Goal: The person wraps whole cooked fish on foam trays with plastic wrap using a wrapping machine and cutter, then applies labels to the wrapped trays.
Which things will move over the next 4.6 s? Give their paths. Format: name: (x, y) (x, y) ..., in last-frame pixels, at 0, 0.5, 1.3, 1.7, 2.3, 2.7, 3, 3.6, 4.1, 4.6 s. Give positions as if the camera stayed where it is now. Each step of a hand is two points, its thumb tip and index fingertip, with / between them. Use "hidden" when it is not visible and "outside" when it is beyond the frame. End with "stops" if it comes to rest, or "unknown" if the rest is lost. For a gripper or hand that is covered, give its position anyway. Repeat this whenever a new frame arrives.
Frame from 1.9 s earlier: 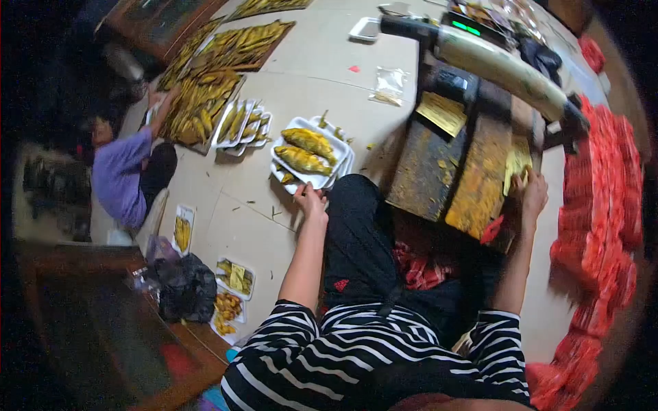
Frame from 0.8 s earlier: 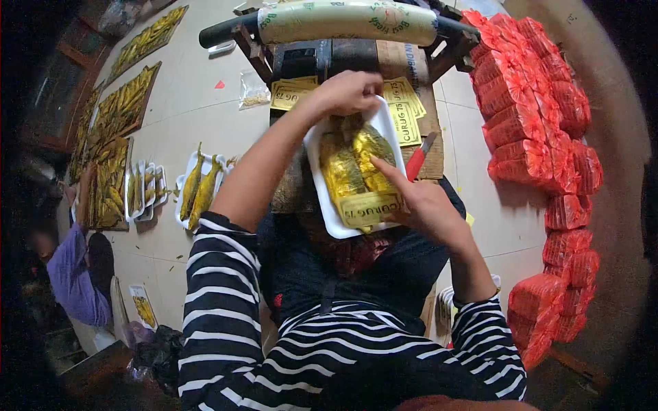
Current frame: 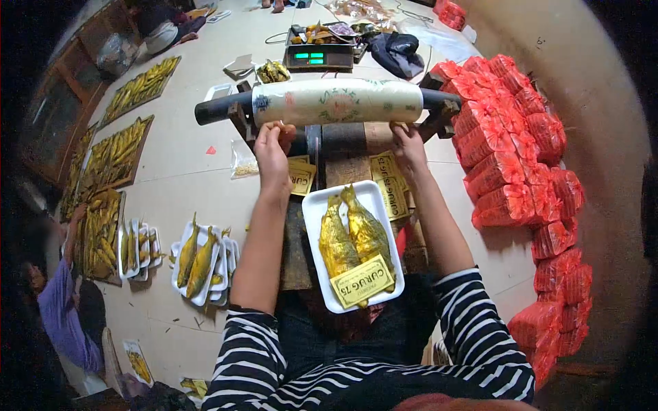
white foam tray with two fish: (353, 247) (353, 247) (353, 247) (353, 247) (353, 247) (351, 263) (350, 265) (350, 286) (355, 250) (348, 294)
yellow paper label: (362, 282) (362, 282) (362, 282) (362, 282) (362, 282) (360, 297) (359, 300) (357, 320) hidden hidden
left hand: (275, 126)/(283, 128) (273, 123)/(282, 125) (266, 104)/(273, 110) (264, 101)/(278, 109) (310, 328)/(307, 322) (336, 316)/(335, 308) (320, 317)/(324, 314) (341, 316)/(336, 308) (273, 260)/(315, 233) (314, 243)/(314, 236)
right hand: (394, 128)/(402, 118) (398, 131)/(405, 127) (389, 124)/(388, 121) (384, 121)/(385, 118) (426, 298)/(416, 307) (408, 289)/(398, 278) (387, 304)/(373, 302) (374, 322)/(387, 301) (414, 254)/(405, 228) (399, 246)/(409, 234)

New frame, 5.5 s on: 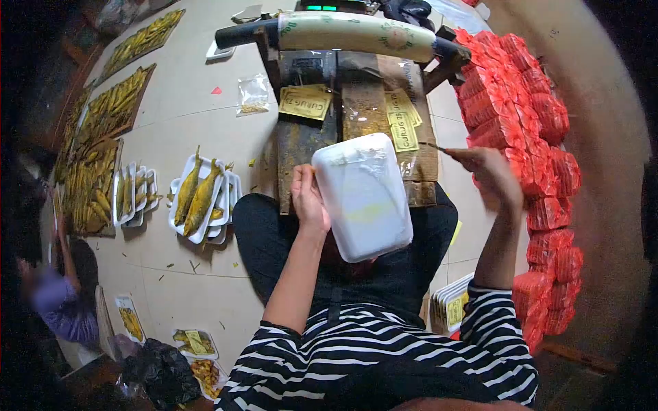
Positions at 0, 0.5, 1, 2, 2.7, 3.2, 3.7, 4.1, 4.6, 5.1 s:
white foam tray with two fish: (362, 197) (364, 201) (425, 234) (456, 175) stops
white foam tray with two fish: (195, 196) (195, 196) (195, 196) (200, 195) (231, 174) (365, 172) stops
yellow paper label: hidden hidden (469, 232) hidden hidden (456, 193) stops
yellow paper label: hidden hidden hidden hidden (414, 113) (374, 206) stops
red utility cutter: (450, 152) (425, 158) (401, 164) stops
roll of plastic wrap: (357, 35) (357, 35) (357, 35) (357, 35) (357, 35) (357, 35) (353, 40) (365, 36) (359, 36) (378, 37)
left hand: (306, 166)/(311, 172) (322, 166)/(320, 162) (450, 270)/(470, 261) (174, 199)/(167, 203) (195, 217)/(202, 219) (311, 189)/(319, 185) (305, 55)/(299, 49) (310, 69)/(318, 70) (328, 24)/(337, 23) (332, 104)/(351, 102)
right hand: (463, 166)/(446, 148) (368, 161)/(373, 160) (487, 209)/(469, 208) (428, 128)/(440, 120) (430, 129)/(425, 123) (394, 188)/(396, 173) (403, 65)/(420, 59) (452, 91)/(449, 82) (399, 61)/(398, 59) (472, 111)/(454, 102)

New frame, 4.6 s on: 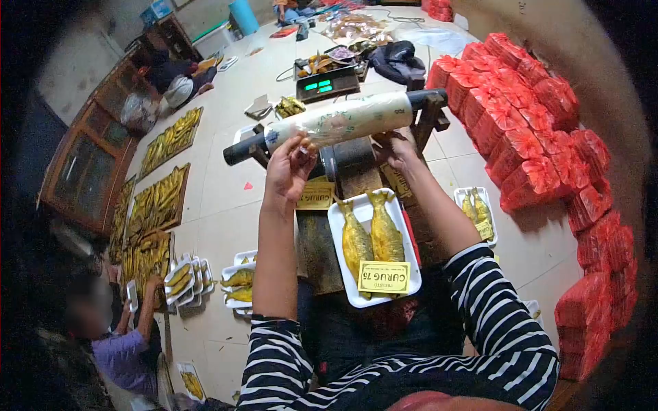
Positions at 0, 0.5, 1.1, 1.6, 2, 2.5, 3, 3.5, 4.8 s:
white foam tray with two fish: (374, 247) (374, 247) (374, 247) (368, 252) (384, 258) (385, 286) (379, 280) (351, 271) (374, 261)
yellow paper label: (385, 277) (385, 277) (385, 277) (381, 284) (396, 289) (384, 320) (384, 306) hidden hidden
red utility cutter: (410, 231) (410, 231) (410, 231) (410, 231) (410, 231) (410, 231) (410, 231) (410, 231) (454, 198)
left hand: (294, 136)/(301, 132) (303, 217)/(321, 207) (339, 330)/(351, 326) (356, 299)/(360, 299) (348, 308)/(355, 311) (370, 322)/(385, 314) (380, 309)/(362, 294) (305, 196)/(334, 221) (322, 246)/(327, 246)
right hand: (382, 129)/(382, 127) (457, 154)/(439, 151) (452, 237)/(445, 256) (443, 270)/(428, 265) (424, 287)/(412, 285) (400, 323)/(400, 317) (407, 273)/(410, 251) (409, 307)/(385, 297) (463, 208)/(449, 196)

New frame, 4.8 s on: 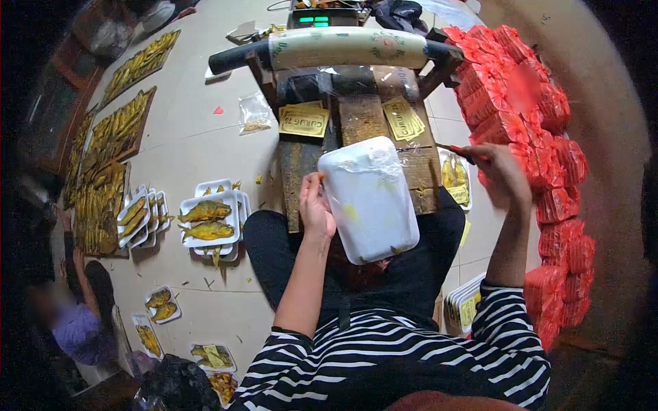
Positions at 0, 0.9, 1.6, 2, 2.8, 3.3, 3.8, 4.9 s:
white foam tray with two fish: (368, 200) (390, 202) (461, 181) stops
white foam tray with two fish: (209, 220) (209, 220) (222, 213) (202, 227) (303, 178) (372, 183) stops
yellow paper label: hidden hidden hidden hidden (412, 109) (370, 204) stops
red utility cutter: (460, 152) (402, 182) stops
left hand: (313, 175)/(319, 176) (401, 188)/(376, 155) (242, 218)/(239, 214) (213, 251)/(218, 246) (288, 240)/(285, 231) (338, 226)/(339, 219) (297, 72)/(295, 68) (290, 35)/(298, 35)
right hand: (469, 163)/(458, 148) (398, 203)/(398, 153) (476, 165)/(477, 163) (467, 143)/(470, 134) (430, 116)/(430, 106) (407, 190)/(409, 181) (408, 108)/(415, 95) (416, 74)/(412, 72)

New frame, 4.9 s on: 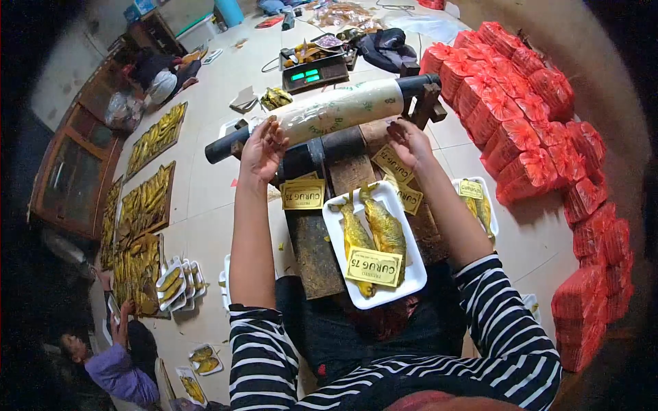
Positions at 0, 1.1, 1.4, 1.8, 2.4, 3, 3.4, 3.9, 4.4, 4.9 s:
white foam tray with two fish: (374, 245) (374, 245) (370, 257) (383, 255) (380, 279) (356, 272) (376, 258) (377, 263) (379, 255) (379, 265)
yellow paper label: (373, 267) (373, 267) (372, 281) (385, 282) (378, 307) hidden hidden hidden hidden hidden
red utility cutter: (404, 236) (404, 236) (404, 236) (404, 236) (404, 236) (405, 230) (406, 226) (323, 223) (417, 213) (414, 221)
left hand: (264, 122)/(272, 118) (363, 332)/(359, 325) (360, 308)/(364, 303) (333, 311)/(341, 306) (378, 312)/(371, 301) (299, 206)/(323, 221) (331, 236)/(329, 230) (318, 241)/(323, 245) (313, 247)/(319, 246) (334, 246)/(316, 235)
right hand: (398, 120)/(395, 119) (447, 287)/(442, 297) (450, 269)/(434, 263) (424, 295)/(410, 296) (407, 313)/(417, 289) (402, 334)/(381, 317) (410, 244)/(415, 223) (343, 238)/(314, 230) (435, 239)/(416, 216) (320, 236)/(312, 227)

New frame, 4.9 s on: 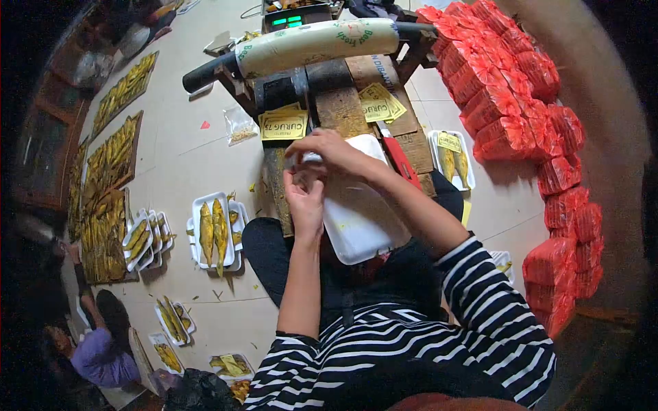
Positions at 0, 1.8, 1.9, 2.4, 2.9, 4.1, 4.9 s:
white foam tray with two fish: (360, 203) (455, 156) stops
white foam tray with two fish: (213, 231) (215, 230) (211, 232) (277, 189) (353, 177) (353, 177) (358, 192)
yellow paper label: hidden hidden hidden (381, 106) (378, 99) (368, 208) (372, 225)
roll of plastic wrap: (317, 45) (317, 45) (317, 45) (317, 45) (317, 45) (320, 48) (323, 60)
left hand: (320, 174)/(300, 162) (226, 255)/(227, 250) (221, 258)/(219, 258) (208, 180)/(224, 176) (278, 98)/(276, 93) (271, 99)/(277, 96) (351, 250)/(354, 245)
right hand: (304, 163)/(296, 153) (382, 101)/(380, 90) (390, 102)/(390, 96) (398, 110)/(399, 101) (384, 107)/(385, 96) (405, 64)/(391, 65) (412, 220)/(399, 214)

